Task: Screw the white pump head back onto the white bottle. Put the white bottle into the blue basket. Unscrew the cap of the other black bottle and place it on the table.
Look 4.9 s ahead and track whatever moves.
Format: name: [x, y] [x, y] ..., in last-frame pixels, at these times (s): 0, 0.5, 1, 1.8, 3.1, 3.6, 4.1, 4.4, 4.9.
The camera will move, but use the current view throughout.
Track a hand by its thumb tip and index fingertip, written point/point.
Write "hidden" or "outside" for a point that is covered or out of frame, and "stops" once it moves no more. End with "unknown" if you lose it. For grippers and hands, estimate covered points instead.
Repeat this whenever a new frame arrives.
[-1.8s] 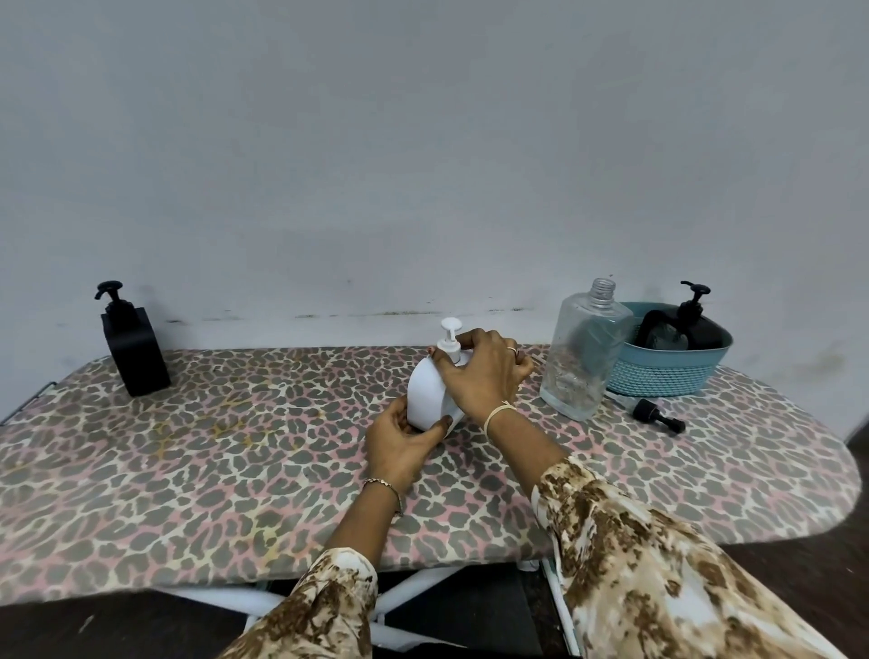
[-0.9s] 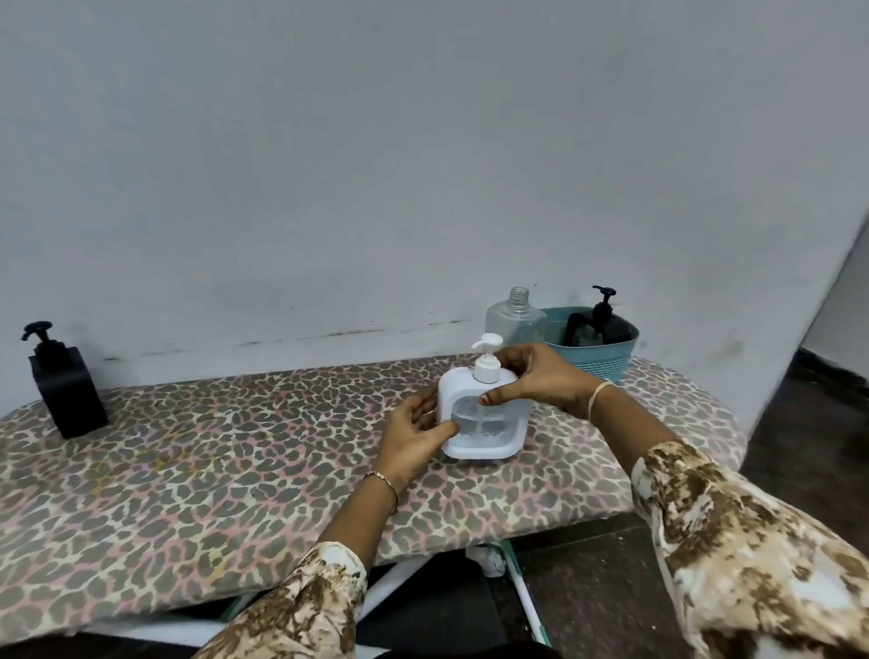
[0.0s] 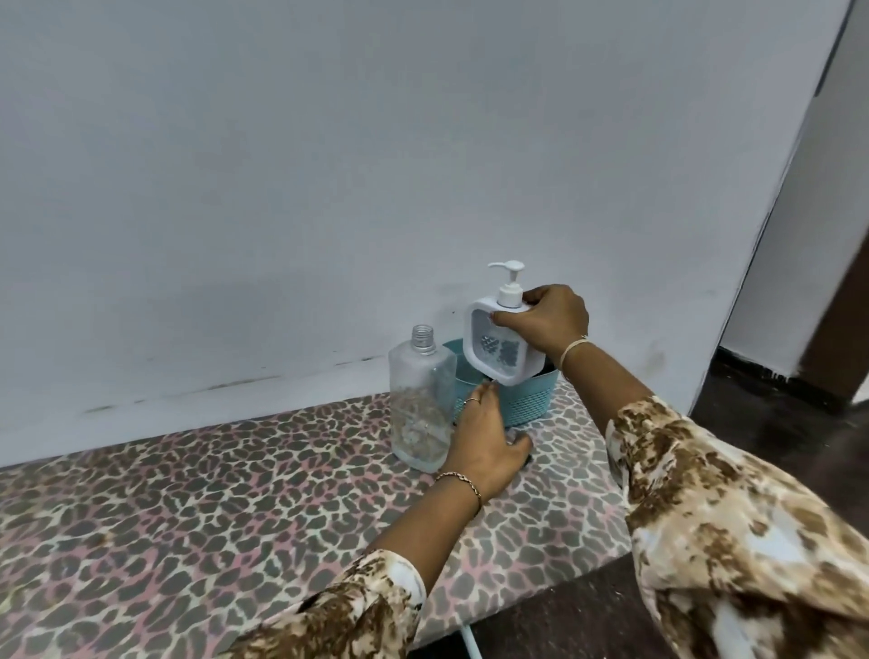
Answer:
white pump bottle: [504, 341] [491, 351] [487, 366] stops
black bottle: outside outside outside outside outside outside outside [35, 467] [200, 462]
black pump head: outside outside outside outside outside outside outside outside [182, 405]
left hand: [531, 427]/[498, 372] [516, 424]/[480, 365] [512, 422]/[476, 364] [494, 417]/[490, 372] outside outside outside [80, 491]/[50, 478] [243, 483]/[216, 472]
right hand: [490, 313]/[510, 308] [480, 334]/[506, 322] [483, 353]/[506, 343] [508, 375]/[509, 378] [61, 536]/[77, 510] [42, 520]/[66, 485] [23, 534]/[57, 482] [123, 487]/[115, 441] [223, 428]/[214, 400]

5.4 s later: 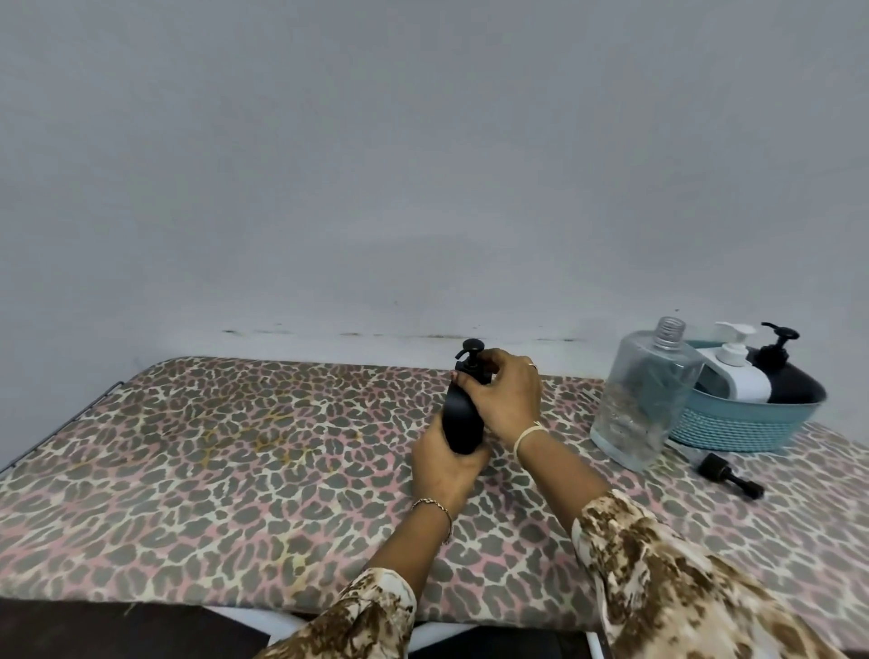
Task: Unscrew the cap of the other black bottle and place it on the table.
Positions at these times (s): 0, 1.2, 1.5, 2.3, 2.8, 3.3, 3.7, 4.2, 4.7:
black pump head: [472, 356] [487, 363] [486, 360] [489, 360] [514, 338] [597, 374] [585, 442] [572, 457] [580, 462]
left hand: [492, 440]/[468, 419] [498, 454]/[478, 434] [497, 454]/[477, 435] [498, 454]/[476, 434] [502, 452]/[476, 429] [501, 454]/[472, 428] stops
right hand: [453, 370]/[473, 356] [466, 381]/[493, 366] [469, 385]/[486, 368] [470, 378]/[486, 364] [490, 349]/[499, 331] [576, 376]/[597, 364] [573, 453]/[583, 431] [588, 434]/[600, 423] [612, 387]/[693, 369]

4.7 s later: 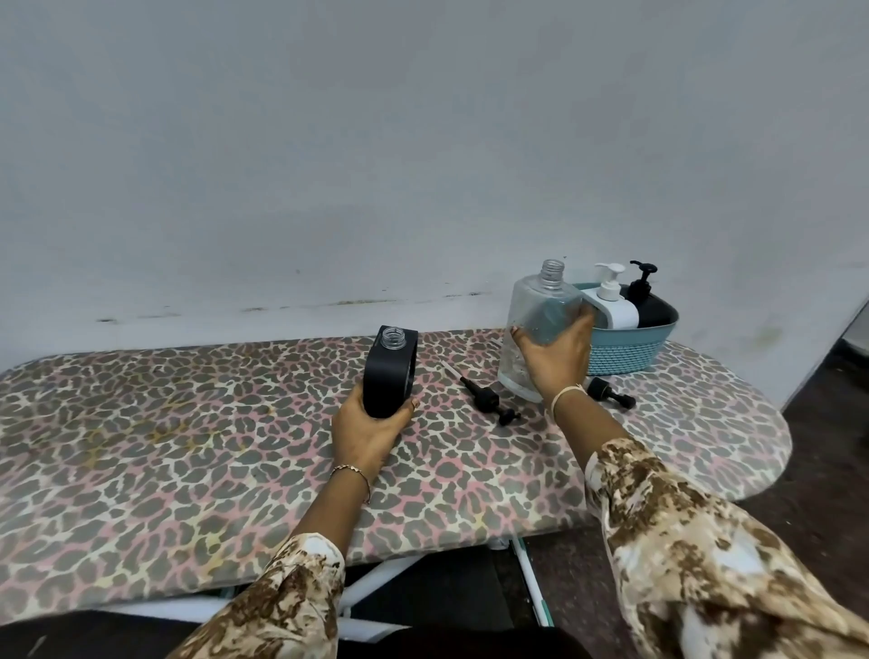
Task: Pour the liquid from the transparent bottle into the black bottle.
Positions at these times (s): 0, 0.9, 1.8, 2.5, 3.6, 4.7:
transparent bottle: [540, 330] [474, 322] [468, 314] [464, 301] [466, 294] [463, 287]
right hand: [510, 329]/[575, 305] [479, 354]/[464, 286] [486, 337]/[445, 293] [479, 319]/[437, 287] [481, 313]/[438, 284] [471, 299]/[433, 280]

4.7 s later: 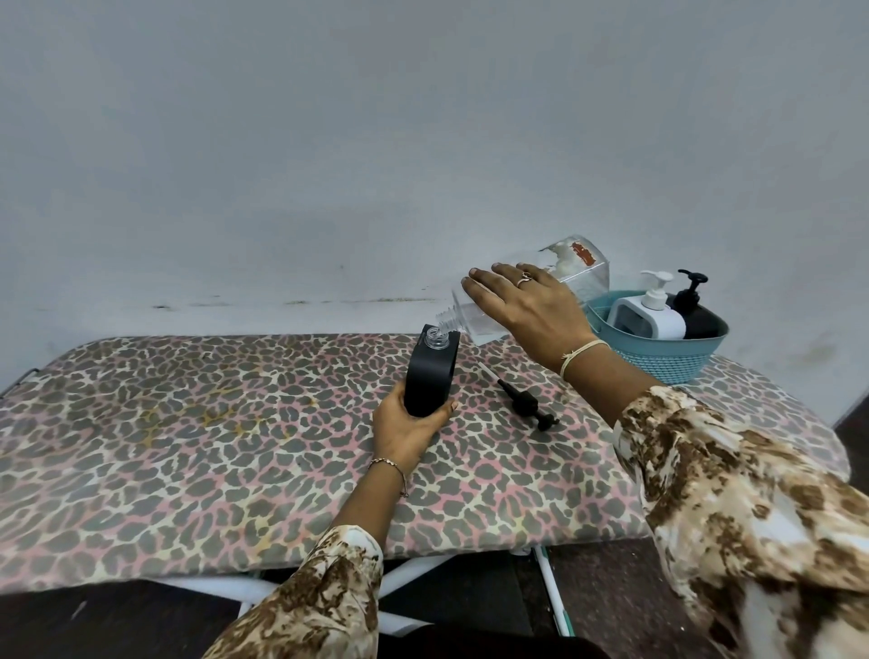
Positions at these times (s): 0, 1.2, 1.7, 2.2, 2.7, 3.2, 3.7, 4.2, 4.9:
transparent bottle: [527, 291] [524, 277] [513, 263] [485, 245] [464, 239] [458, 238] [490, 265] [539, 320] [576, 339]
right hand: [517, 302]/[479, 282] [529, 295]/[475, 276] [522, 284]/[464, 272] [484, 265]/[448, 269] [471, 261]/[433, 271] [468, 263]/[431, 276] [497, 277]/[442, 265] [511, 323]/[547, 298] [528, 343]/[573, 332]

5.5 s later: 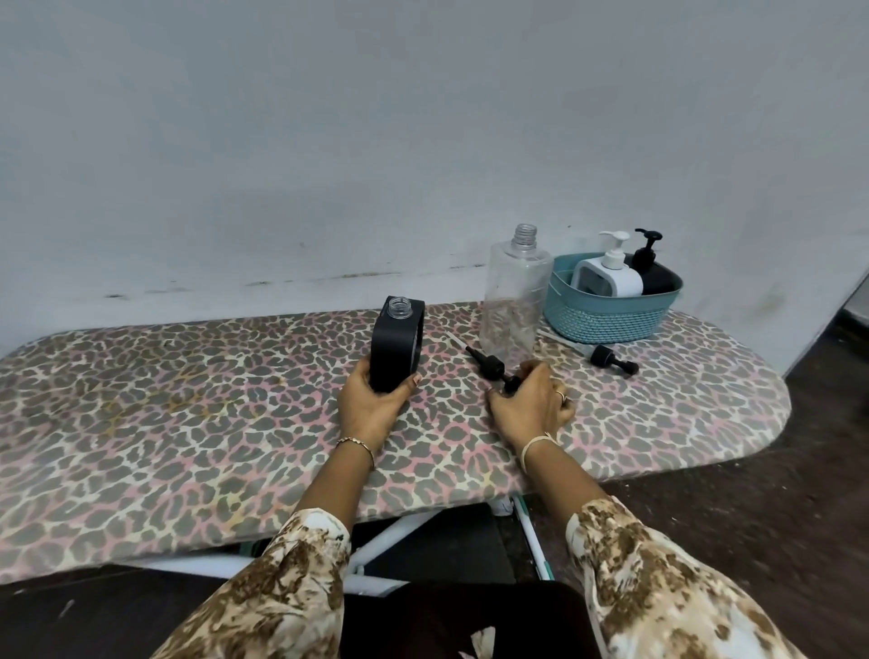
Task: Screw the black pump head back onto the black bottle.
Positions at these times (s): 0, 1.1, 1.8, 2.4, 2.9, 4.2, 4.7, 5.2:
black pump head: [493, 370] [456, 238] [399, 294] stops
right hand: [492, 385]/[528, 372] [469, 216]/[466, 194] [392, 291]/[395, 263] [389, 310]/[406, 288] [397, 303]/[422, 305] [394, 301]/[415, 296] [396, 300]/[403, 295] [402, 306]/[407, 291]

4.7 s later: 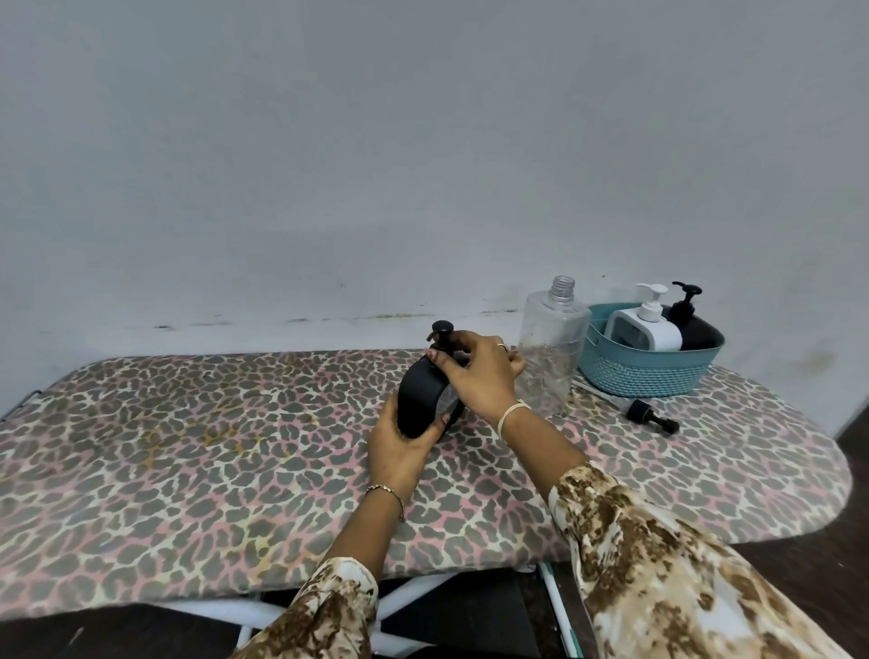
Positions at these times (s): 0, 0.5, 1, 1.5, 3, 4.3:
black bottle: [428, 397] [427, 394] [427, 397] [427, 399] [632, 401] [629, 299]
black pump head: [443, 340] [440, 339] [443, 341] [444, 341] [643, 339] [640, 253]
left hand: [449, 418]/[421, 389] [451, 414]/[420, 395] [453, 416]/[427, 399] [451, 416]/[424, 402] [651, 432]/[629, 406] [641, 327]/[628, 292]
right hand: [432, 346]/[438, 340] [438, 352]/[442, 336] [431, 348]/[452, 349] [432, 350]/[452, 351] [614, 375]/[656, 350] [621, 277]/[640, 267]

